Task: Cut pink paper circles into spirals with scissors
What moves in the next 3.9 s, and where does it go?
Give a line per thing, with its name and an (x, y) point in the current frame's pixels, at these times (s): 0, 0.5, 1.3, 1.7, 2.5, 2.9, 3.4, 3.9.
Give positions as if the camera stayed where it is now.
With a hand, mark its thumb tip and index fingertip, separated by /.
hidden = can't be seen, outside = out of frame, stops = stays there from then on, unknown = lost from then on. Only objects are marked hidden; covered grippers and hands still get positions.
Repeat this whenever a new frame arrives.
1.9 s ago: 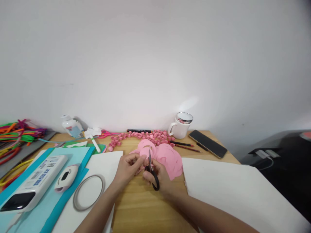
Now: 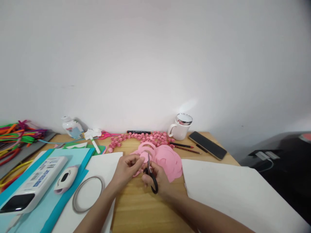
black-handled scissors: (150, 172) (161, 164) (176, 131) (181, 144) (167, 154) (158, 160) (155, 169) (149, 175)
pink paper spiral: (146, 151) (142, 159) (157, 138) (166, 158) stops
small pink paper offcut: (144, 157) (144, 174) (144, 208) stops
pink paper circle: hidden hidden (139, 159) (138, 161) (136, 160) (139, 147) (134, 145) (139, 149)
right hand: (139, 177)/(144, 172) (150, 160)/(154, 160) (163, 137)/(168, 134) (171, 150)/(176, 145) unknown

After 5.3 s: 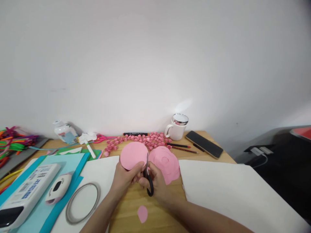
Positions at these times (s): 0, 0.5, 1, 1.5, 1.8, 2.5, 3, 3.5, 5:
right hand: (136, 182)/(142, 175) (137, 180)/(141, 169) (138, 178)/(143, 173) (137, 179)/(143, 171) (138, 179)/(143, 173) (139, 177)/(142, 173) (139, 175)/(144, 170) (140, 173)/(144, 172) (137, 177)/(144, 171)

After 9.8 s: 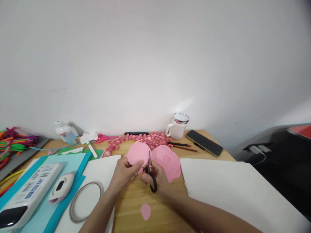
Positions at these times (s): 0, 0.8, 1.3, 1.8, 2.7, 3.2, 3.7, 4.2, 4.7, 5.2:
right hand: (140, 176)/(145, 172) (139, 177)/(143, 173) (140, 176)/(146, 170) (142, 174)/(145, 170) (140, 176)/(146, 162) (142, 172)/(145, 163) (139, 176)/(144, 165) (139, 177)/(145, 165) stops

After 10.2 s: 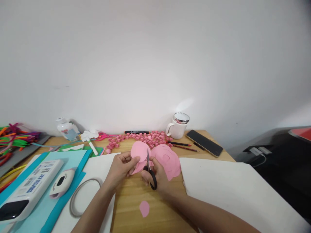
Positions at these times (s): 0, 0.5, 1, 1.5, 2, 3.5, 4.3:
right hand: (139, 172)/(145, 163) (140, 170)/(143, 165) (137, 174)/(144, 163) (140, 170)/(145, 164) (139, 171)/(143, 165) (137, 178)/(146, 165) (138, 172)/(146, 168)

